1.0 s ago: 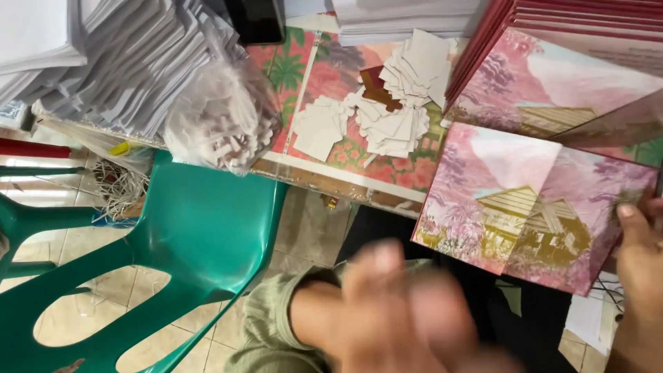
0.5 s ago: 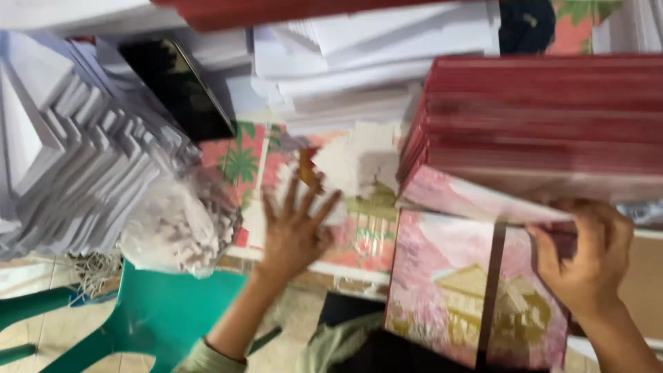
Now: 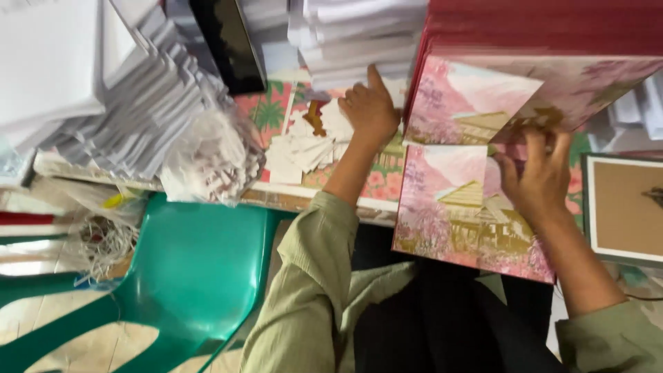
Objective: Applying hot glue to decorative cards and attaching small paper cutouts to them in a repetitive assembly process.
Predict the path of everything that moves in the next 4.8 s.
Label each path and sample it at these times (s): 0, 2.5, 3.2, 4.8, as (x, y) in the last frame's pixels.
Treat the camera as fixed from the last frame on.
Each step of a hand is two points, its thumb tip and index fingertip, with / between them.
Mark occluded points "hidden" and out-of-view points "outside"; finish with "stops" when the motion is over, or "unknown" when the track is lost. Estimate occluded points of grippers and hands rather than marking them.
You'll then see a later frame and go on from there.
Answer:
stack of red-edged pink cards: (528, 52) (554, 57) (544, 63) (553, 41)
pink gatefold card with house picture: (513, 102) (514, 107) (532, 109) (522, 97)
pile of white paper cutouts: (311, 140) (347, 130) (319, 138) (345, 130)
left hand: (402, 107)/(370, 65) (458, 91)/(410, 53) (399, 130)/(391, 130) (357, 105)/(359, 89)
right hand: (501, 149)/(525, 126) (585, 150)/(638, 110) (582, 100)/(643, 91) (504, 94)/(548, 55)

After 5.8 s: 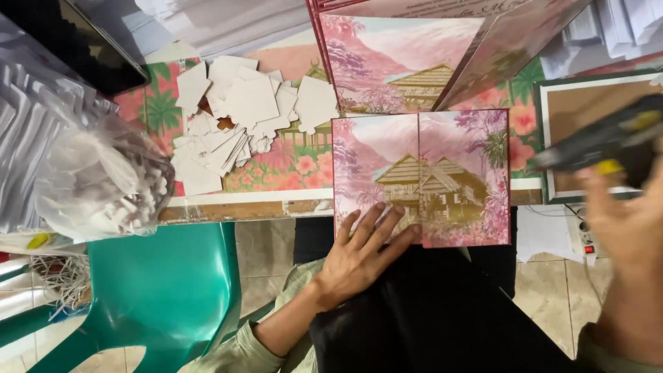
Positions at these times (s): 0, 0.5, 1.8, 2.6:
black hot glue gun: (613, 140) (433, 153) (607, 123) (607, 123)
pink gatefold card with house picture: (421, 179) (417, 180) (420, 196) (418, 192)
gold house-shaped cutout with white back: (316, 102) (316, 102) (310, 91) (454, 177)
left hand: (402, 245)/(416, 227) (398, 239)/(409, 227) (296, 112)/(304, 117) (388, 195)/(384, 174)
right hand: (588, 168)/(657, 132) (466, 164)/(480, 146) (614, 164)/(613, 154) (460, 179)/(478, 157)

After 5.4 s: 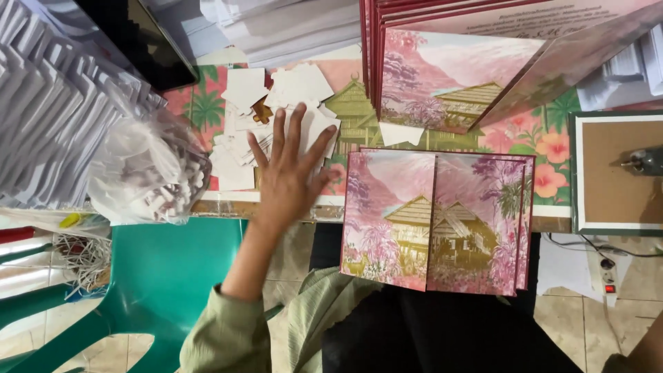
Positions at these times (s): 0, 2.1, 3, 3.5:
gold house-shaped cutout with white back: hidden (307, 140) (453, 209) (433, 210)
left hand: (350, 185)/(339, 136) (321, 158)/(303, 140) (394, 186)/(396, 179) (419, 198)/(400, 207)

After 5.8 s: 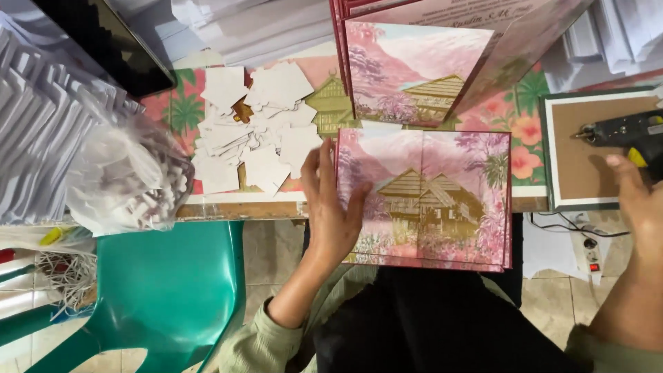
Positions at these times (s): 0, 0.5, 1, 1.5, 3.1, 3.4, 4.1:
black hot glue gun: (632, 135) (632, 135) (631, 139) (565, 152) hidden hidden (616, 134)
stack of red-edged pink cards: (451, 41) (468, 2) (404, 58) stops
pink gatefold card with house picture: (456, 70) (462, 46) (418, 73) stops
gold house-shaped cutout with white back: hidden hidden hidden (300, 148) (295, 143) (296, 152) (416, 192)
left hand: (364, 182)/(327, 142) (372, 67)/(348, 43) (337, 146)/(303, 106) (409, 264)/(422, 242) (289, 163)/(275, 157) (284, 176)/(284, 170) (401, 197)/(396, 179)
right hand: (614, 152)/(641, 164) (517, 35)/(534, 13) (614, 138)/(619, 132) (523, 186)/(564, 164) unknown

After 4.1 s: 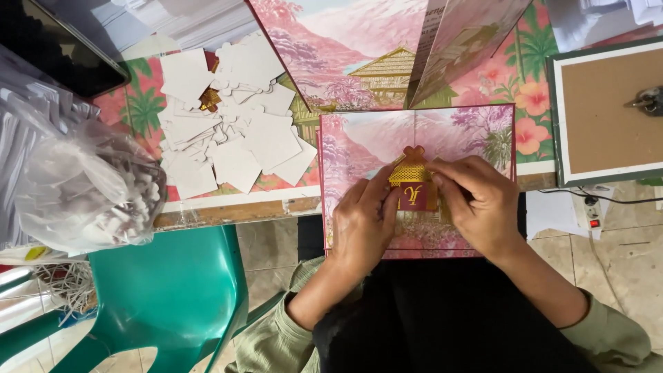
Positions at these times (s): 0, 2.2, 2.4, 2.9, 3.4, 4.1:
black hot glue gun: (651, 102) (607, 129) (463, 158) (442, 146) (515, 118) (639, 118)
gold house-shaped cutout with white back: hidden (357, 161) (351, 155) (349, 154) (359, 160) (419, 179)
left hand: (397, 188)/(390, 168) (347, 182)/(339, 198) (345, 174)/(334, 188) (339, 173)/(333, 179) (336, 177)/(344, 179) (398, 192)/(394, 167)
right hand: (438, 172)/(428, 160) (552, 166)/(623, 128) (480, 166)/(497, 142) (477, 139)/(476, 127) (528, 130)/(561, 106) (441, 182)/(438, 157)

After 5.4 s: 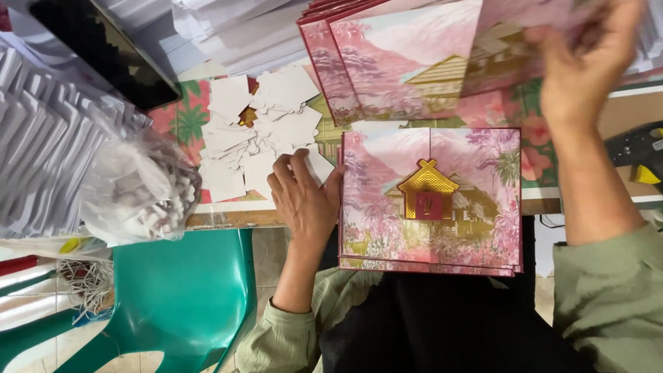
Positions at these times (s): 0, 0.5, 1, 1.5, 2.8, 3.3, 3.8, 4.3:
black hot glue gun: (639, 147) (639, 147) (628, 154) (438, 186) hidden (625, 141) stops
pink gatefold card with house picture: (471, 54) (431, 205) (425, 209) (423, 204) stops
gold house-shaped cutout with white back: (316, 166) (303, 171) (281, 188) (281, 188) (318, 184) (428, 199) (422, 202) (423, 200)
left hand: (341, 167)/(304, 154) (315, 176)/(298, 163) (423, 267)/(437, 255) (421, 266)/(433, 254) (307, 210)/(303, 204) (413, 209)/(407, 186) (407, 203)/(401, 188) (412, 206)/(405, 194)
right hand: (534, 24)/(583, 10) (515, 201)/(517, 187) (617, 173)/(654, 166) (463, 185)/(472, 169) unknown

